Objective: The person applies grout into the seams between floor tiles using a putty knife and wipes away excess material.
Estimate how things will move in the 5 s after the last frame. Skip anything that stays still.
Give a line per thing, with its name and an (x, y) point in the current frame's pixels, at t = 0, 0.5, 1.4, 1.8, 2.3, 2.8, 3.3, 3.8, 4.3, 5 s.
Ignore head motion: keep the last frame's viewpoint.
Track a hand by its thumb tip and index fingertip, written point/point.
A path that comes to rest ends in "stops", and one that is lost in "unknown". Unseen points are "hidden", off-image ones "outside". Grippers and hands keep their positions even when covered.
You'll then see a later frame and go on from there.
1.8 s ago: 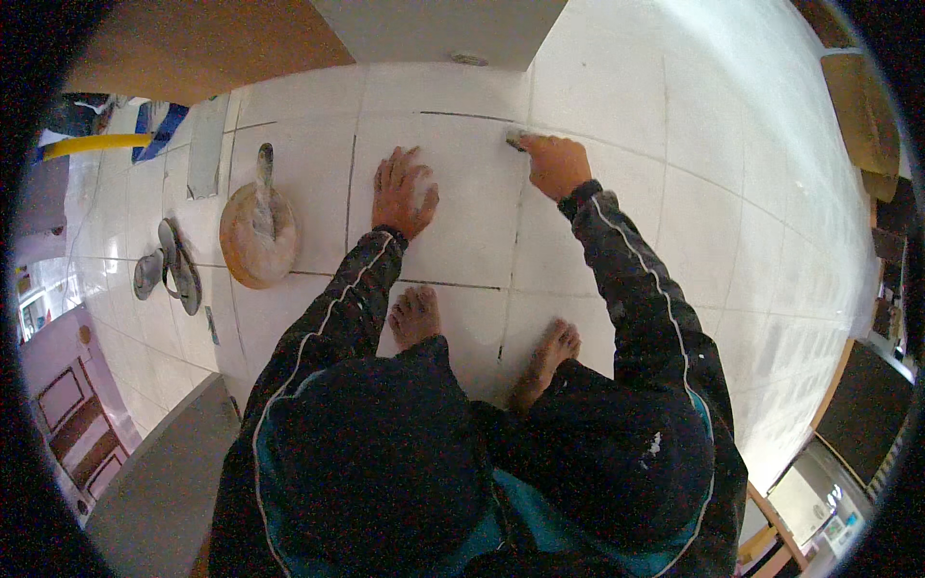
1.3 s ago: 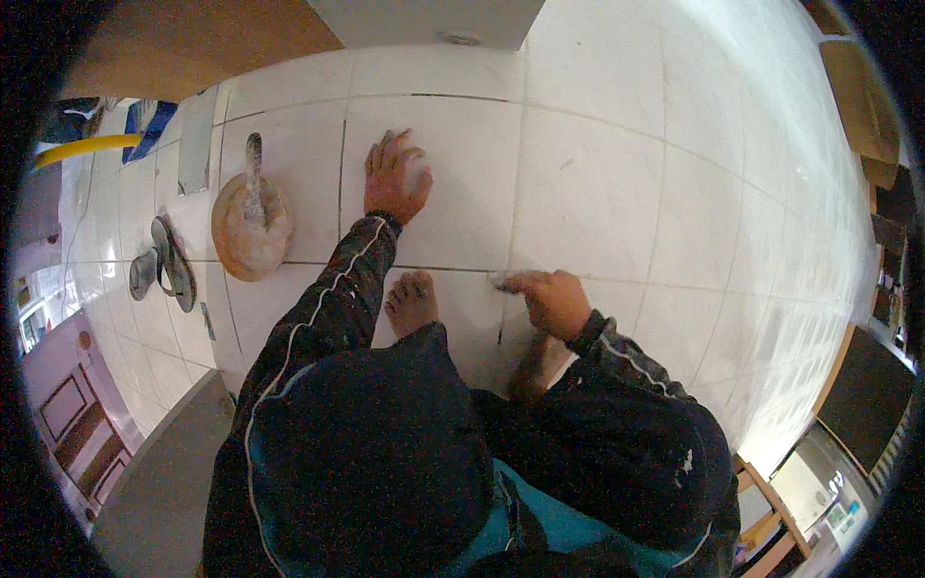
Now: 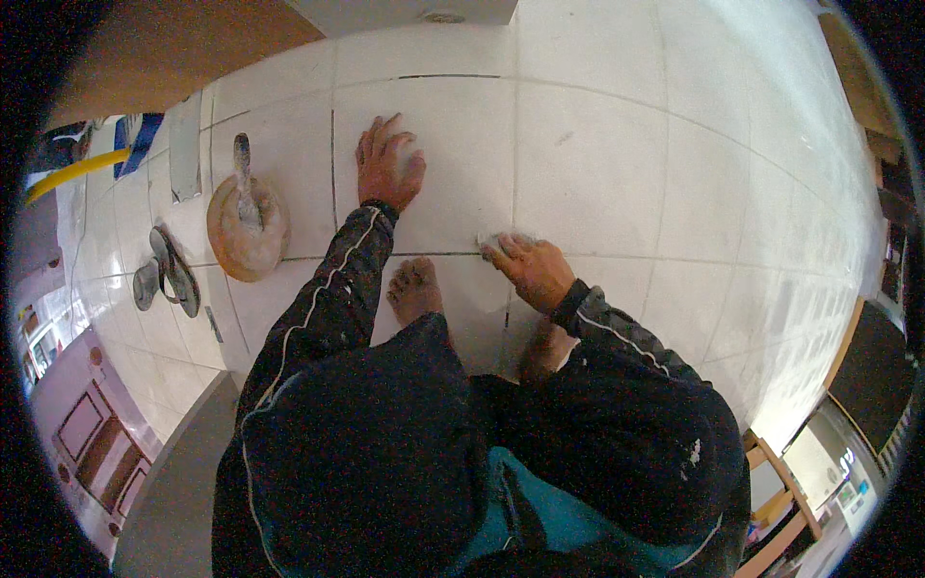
small dark grout spreader: (500, 244) (531, 194) (511, 236) (545, 171) (522, 201) (511, 229) (566, 241) (511, 202) (543, 250) (541, 257)
right hand: (513, 258)/(489, 239) (537, 194)/(527, 173) (519, 266)/(501, 237) (572, 195)/(539, 172) (548, 224)/(524, 199) (535, 244)/(500, 237) (589, 261)/(552, 258) (530, 232)/(504, 204) (556, 271)/(533, 266) (549, 279)/(531, 274)

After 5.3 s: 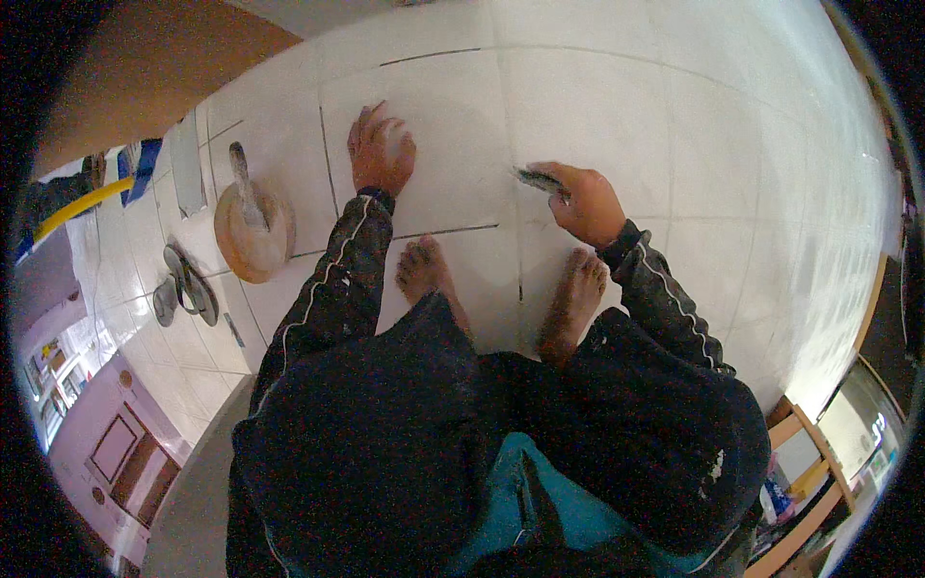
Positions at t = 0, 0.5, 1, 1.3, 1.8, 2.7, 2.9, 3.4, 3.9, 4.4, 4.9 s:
small dark grout spreader: (538, 179) (604, 182) (573, 144) (555, 149) (563, 169) (595, 73) (637, 126) (706, 250) (531, 268) (521, 171) (481, 95)
left hand: (407, 135)/(399, 119) (386, 211)/(379, 200) (393, 285)/(394, 274) (418, 315)/(421, 300) (302, 343)/(304, 326) (348, 170)/(345, 152) (359, 166)/(357, 148) (360, 154)/(359, 132) (353, 134)/(351, 115) (359, 135)/(360, 113) (362, 146)/(363, 125)
right hand: (561, 200)/(534, 177) (631, 184)/(615, 161) (595, 151)/(586, 141) (579, 155)/(562, 139) (585, 168)/(566, 168) (614, 81)/(605, 75) (657, 138)/(651, 129) (717, 278)/(720, 262) (537, 272)/(546, 263) (527, 188)/(532, 171) (499, 107)/(482, 89)

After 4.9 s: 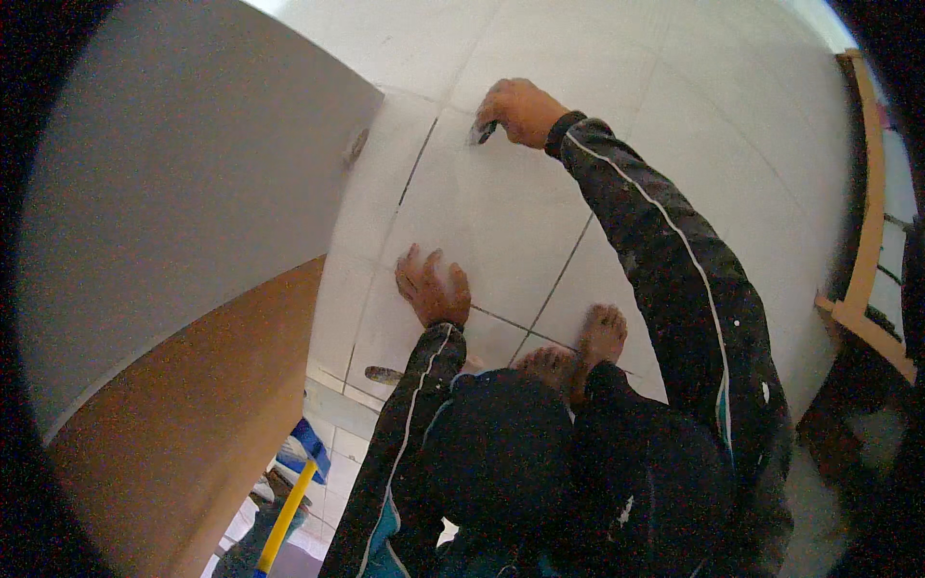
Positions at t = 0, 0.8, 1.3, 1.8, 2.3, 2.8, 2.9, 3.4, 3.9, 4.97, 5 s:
small dark grout spreader: (484, 129) (619, 190) (679, 195) (647, 195) (633, 241) (627, 182) (632, 184) (672, 226) (662, 196) (627, 194) (625, 199)
left hand: (453, 268)/(435, 253) (448, 262)/(432, 247) (445, 261)/(431, 248) (439, 258)/(426, 244) (429, 261)/(416, 250) (434, 259)/(420, 247) (429, 261)/(416, 249) (431, 265)/(419, 253) (428, 265)/(416, 254) (429, 253)/(417, 243) (429, 254)/(417, 244)
right hand: (508, 120)/(478, 124) (649, 201)/(624, 205) (682, 200)/(682, 184) (658, 221)/(652, 194) (644, 259)/(631, 233) (653, 201)/(627, 194) (650, 202)/(624, 195) (693, 246)/(666, 231) (672, 224)/(661, 197) (630, 220)/(627, 201) (632, 224)/(628, 205)

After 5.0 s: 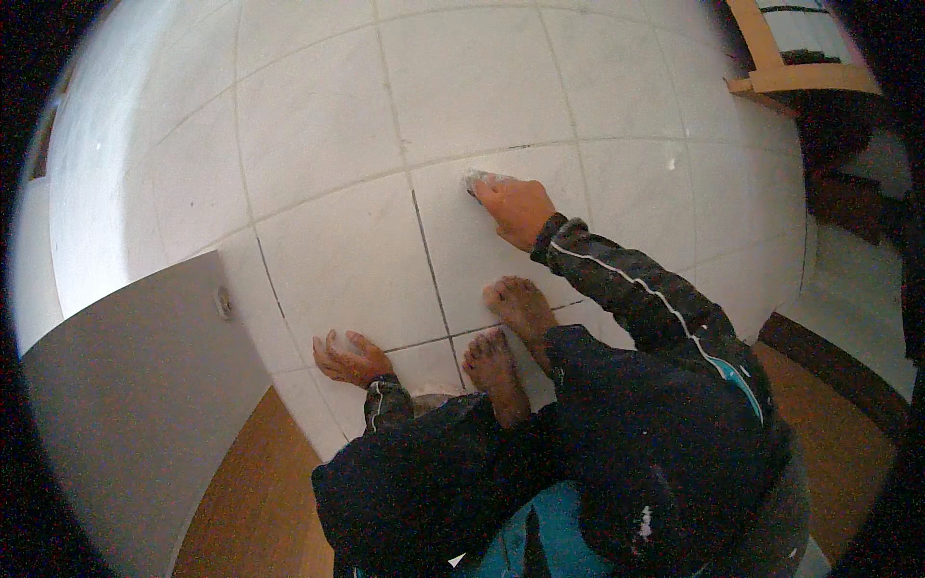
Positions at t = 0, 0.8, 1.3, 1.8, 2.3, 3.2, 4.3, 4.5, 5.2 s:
small dark grout spreader: (478, 182) (549, 162) (490, 191) (567, 144) (564, 182) (450, 164) (493, 211) (492, 204) (399, 229)
left hand: (348, 333)/(333, 331) (355, 335)/(339, 333) (340, 339)/(323, 337) (346, 336)/(330, 333) (349, 335)/(333, 335) (351, 336)/(335, 336) (354, 341)/(339, 341) (354, 342)/(337, 342) (356, 358)/(345, 352)
right hand: (500, 201)/(486, 185) (559, 186)/(545, 162) (514, 206)/(492, 184) (565, 164)/(551, 142) (583, 201)/(561, 179) (459, 191)/(451, 174) (492, 205)/(486, 193) (491, 204)/(484, 188) (401, 235)/(386, 222)

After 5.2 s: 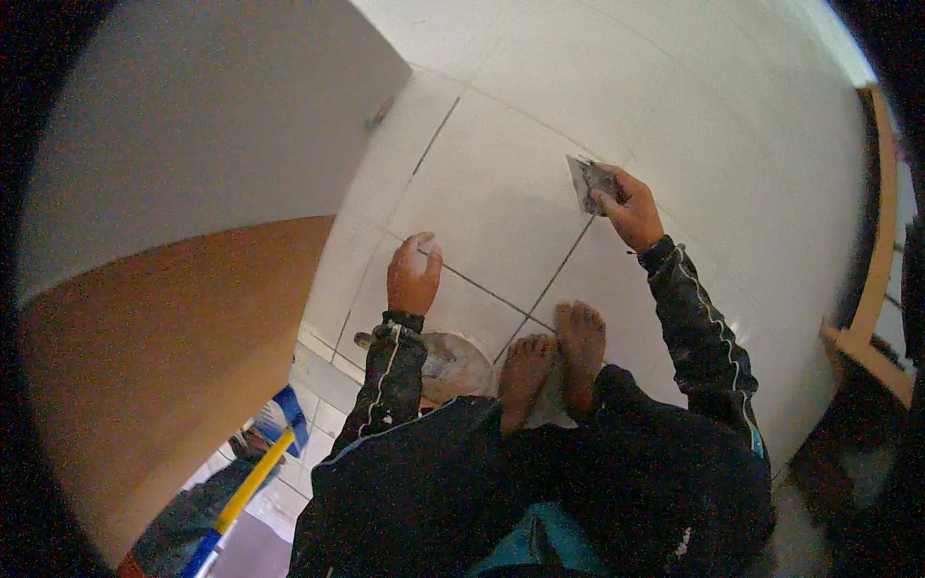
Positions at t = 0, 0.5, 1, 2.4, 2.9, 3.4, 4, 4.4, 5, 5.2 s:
small dark grout spreader: (591, 185) (462, 116) (462, 103) (484, 130) (465, 64) (456, 106) (449, 119) (472, 142) (468, 175) (446, 120)
orange grout bowl: (451, 371) (452, 373) (441, 363) (388, 401) stops
grout-covered putty knife with handle: (367, 341) (418, 367) (408, 372) (374, 421) stops
left hand: (436, 252)/(429, 239) (426, 341)/(420, 324) (406, 353)/(399, 339) (433, 299)/(420, 293) (449, 304)/(434, 293) stops
right hand: (591, 190)/(585, 171) (486, 121)/(452, 122) (494, 119)/(467, 111) (511, 116)/(484, 127) (481, 69)/(471, 64) (483, 119)/(464, 109) (478, 116)/(440, 122) (502, 134)/(468, 140) (495, 166)/(460, 174) (474, 125)/(447, 120)

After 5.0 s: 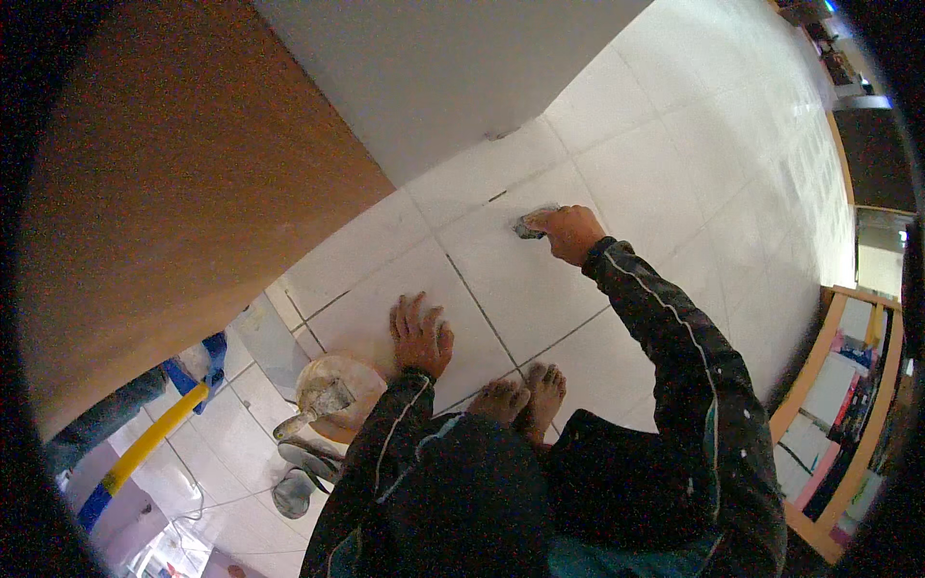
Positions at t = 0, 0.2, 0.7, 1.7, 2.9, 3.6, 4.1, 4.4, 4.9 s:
small dark grout spreader: (530, 224) (540, 168) (507, 194) (549, 207) (534, 203) (499, 198) (504, 241) (536, 160) (465, 205)
right hand: (558, 231)/(524, 219) (561, 188)/(539, 167) (536, 211)/(506, 197) (573, 214)/(538, 208) (555, 218)/(538, 202) (520, 221)/(484, 206) (531, 252)/(499, 236) (549, 181)/(539, 161) (489, 223)/(468, 202)

